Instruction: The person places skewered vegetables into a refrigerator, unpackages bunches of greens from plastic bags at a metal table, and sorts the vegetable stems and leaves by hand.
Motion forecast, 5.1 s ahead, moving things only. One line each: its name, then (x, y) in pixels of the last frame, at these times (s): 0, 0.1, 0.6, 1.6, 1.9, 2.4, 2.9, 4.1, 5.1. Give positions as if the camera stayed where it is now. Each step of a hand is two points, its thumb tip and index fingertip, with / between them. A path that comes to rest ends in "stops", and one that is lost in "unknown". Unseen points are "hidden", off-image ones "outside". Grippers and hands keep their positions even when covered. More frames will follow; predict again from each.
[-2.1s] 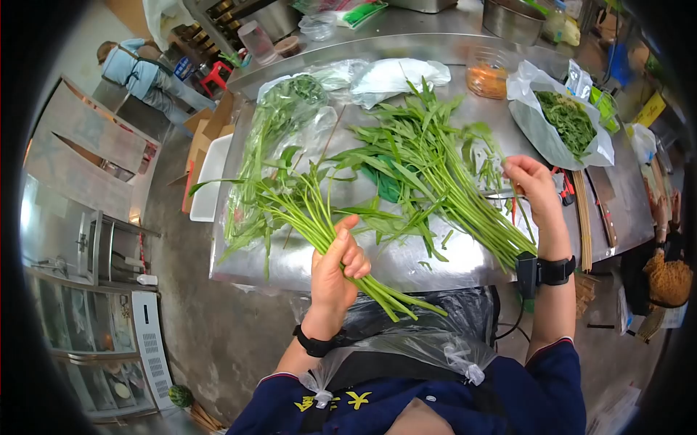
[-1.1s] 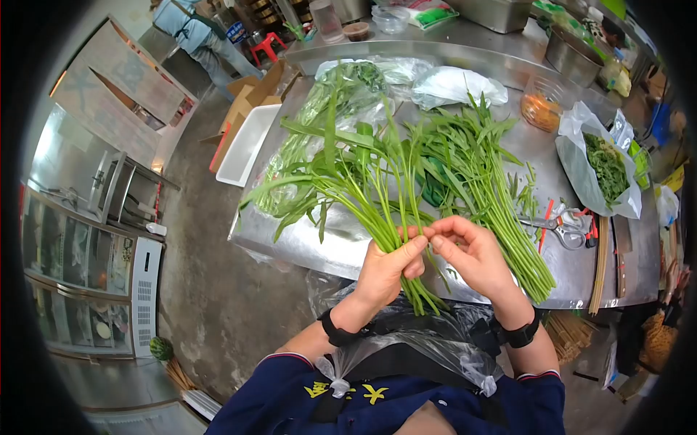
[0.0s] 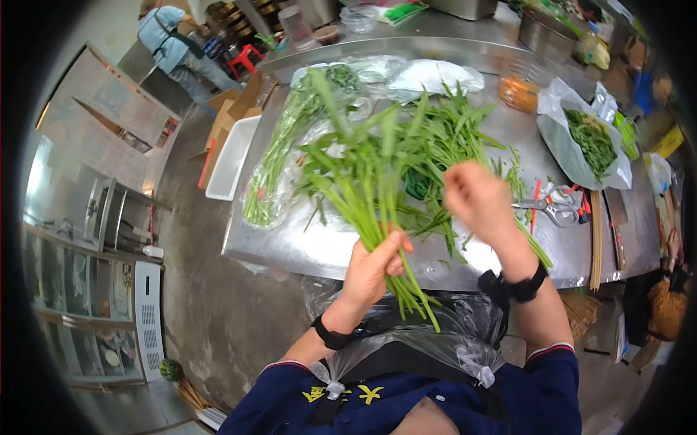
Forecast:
bunch of water spinach: (368, 207) (347, 210) (340, 210) (352, 209) (347, 207) (335, 212) (340, 215) (366, 216) (344, 213)
water spinach stalk: hidden hidden (487, 184) (376, 209) (377, 214) hidden hidden hidden hidden
water spinach stalk: hidden hidden hidden hidden hidden (479, 194) (526, 173) (411, 213) hidden
left hand: (393, 231)/(400, 232) (380, 226)/(389, 228) (368, 213)/(382, 217) (387, 224)/(397, 219) (385, 221)/(395, 216) (359, 217)/(374, 217) (363, 211)/(382, 213) (405, 242)/(406, 237) (368, 218)/(378, 219)
right hand: (458, 182)/(461, 173) (507, 158)/(510, 154) (498, 189)/(497, 188) (409, 243)/(408, 235) (417, 249)/(414, 240) (489, 213)/(492, 205) (528, 194)/(532, 187) (415, 232)/(419, 231) (513, 193)/(512, 187)

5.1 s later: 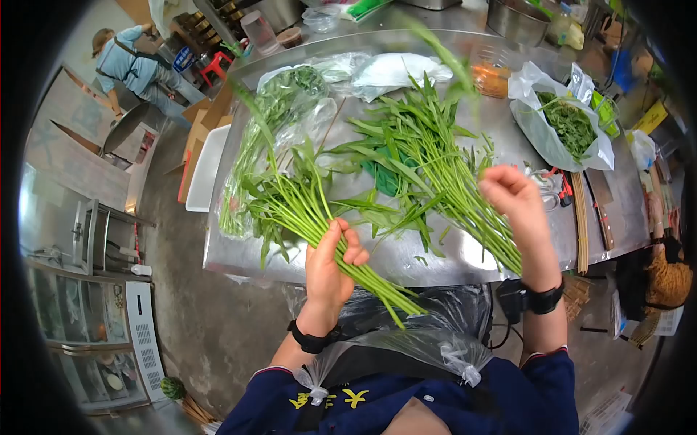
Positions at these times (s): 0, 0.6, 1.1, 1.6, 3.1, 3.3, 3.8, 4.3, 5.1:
bunch of water spinach: (308, 220) (310, 222) (313, 217) (307, 216) (324, 214) (324, 213) (326, 217) (339, 219) (321, 220)
water spinach stalk: (478, 152) (345, 207) (331, 216) hidden hidden hidden hidden hidden hidden
thin water spinach stalk: hidden hidden hidden (508, 146) (528, 144) stops
water spinach stalk: hidden hidden hidden hidden (493, 158) (416, 194) (375, 205) (386, 220) hidden
left hand: (332, 222)/(344, 222) (354, 232)/(360, 227) (347, 229)/(362, 233) (332, 223)/(348, 224) (361, 227)/(368, 222) (366, 233)/(369, 225) (369, 240)/(371, 236) (383, 245)/(382, 243) (351, 229)/(363, 233)
right hand: (483, 184)/(481, 178) (375, 248)/(381, 239) (407, 235)/(407, 229) (501, 167)/(502, 163) (497, 178)/(495, 165) (419, 224)/(421, 205) (381, 238)/(378, 222) (392, 237)/(396, 233) (483, 193)/(484, 187)

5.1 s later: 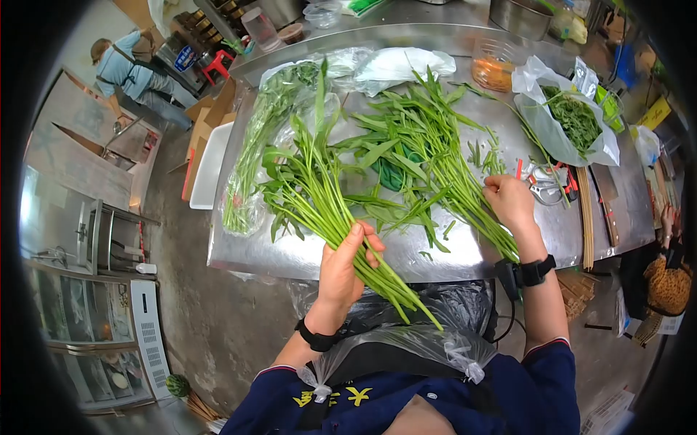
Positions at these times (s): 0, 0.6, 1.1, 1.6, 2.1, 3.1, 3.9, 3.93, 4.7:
bunch of water spinach: (325, 215) (328, 209) (338, 210) (355, 213) (336, 217) (325, 209) (309, 213) (308, 213) (319, 212)
water spinach stalk: (474, 179) (492, 168) (385, 199) (392, 206) (365, 211) hidden hidden hidden hidden
water spinach stalk: hidden hidden hidden hidden hidden hidden (479, 177) (478, 177) (349, 205)
left hand: (355, 224)/(367, 228) (360, 223)/(369, 212) (381, 232)/(381, 225) (392, 238)/(390, 240) (370, 228)/(370, 227) (356, 228)/(369, 215) (334, 216)/(347, 223) (333, 216)/(346, 223) (356, 222)/(362, 213)
right hand: (488, 188)/(489, 182) (497, 180)/(492, 174) (392, 246)/(395, 240) (403, 231)/(403, 231) (456, 171)/(446, 168) (388, 261)/(390, 255) (490, 179)/(489, 170) (490, 178)/(489, 169) (409, 246)/(414, 236)

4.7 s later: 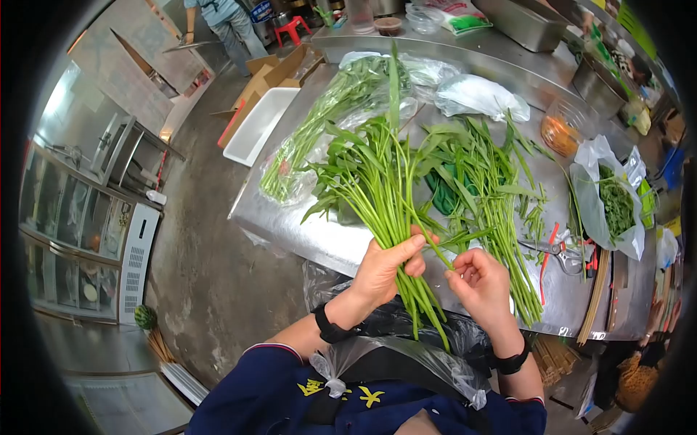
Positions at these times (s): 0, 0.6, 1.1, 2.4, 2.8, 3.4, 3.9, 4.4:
water spinach stalk: hidden hidden hidden (442, 208) (416, 208) hidden hidden hidden
water spinach stalk: hidden hidden hidden hidden hidden hidden (518, 232) (571, 216)
right hand: (452, 272)/(460, 265) (426, 280)/(434, 274) (424, 273)/(429, 268) (451, 291)/(458, 284) (428, 271)/(429, 265) (483, 241)/(478, 242) (528, 249)/(528, 247) (589, 243)/(584, 235)

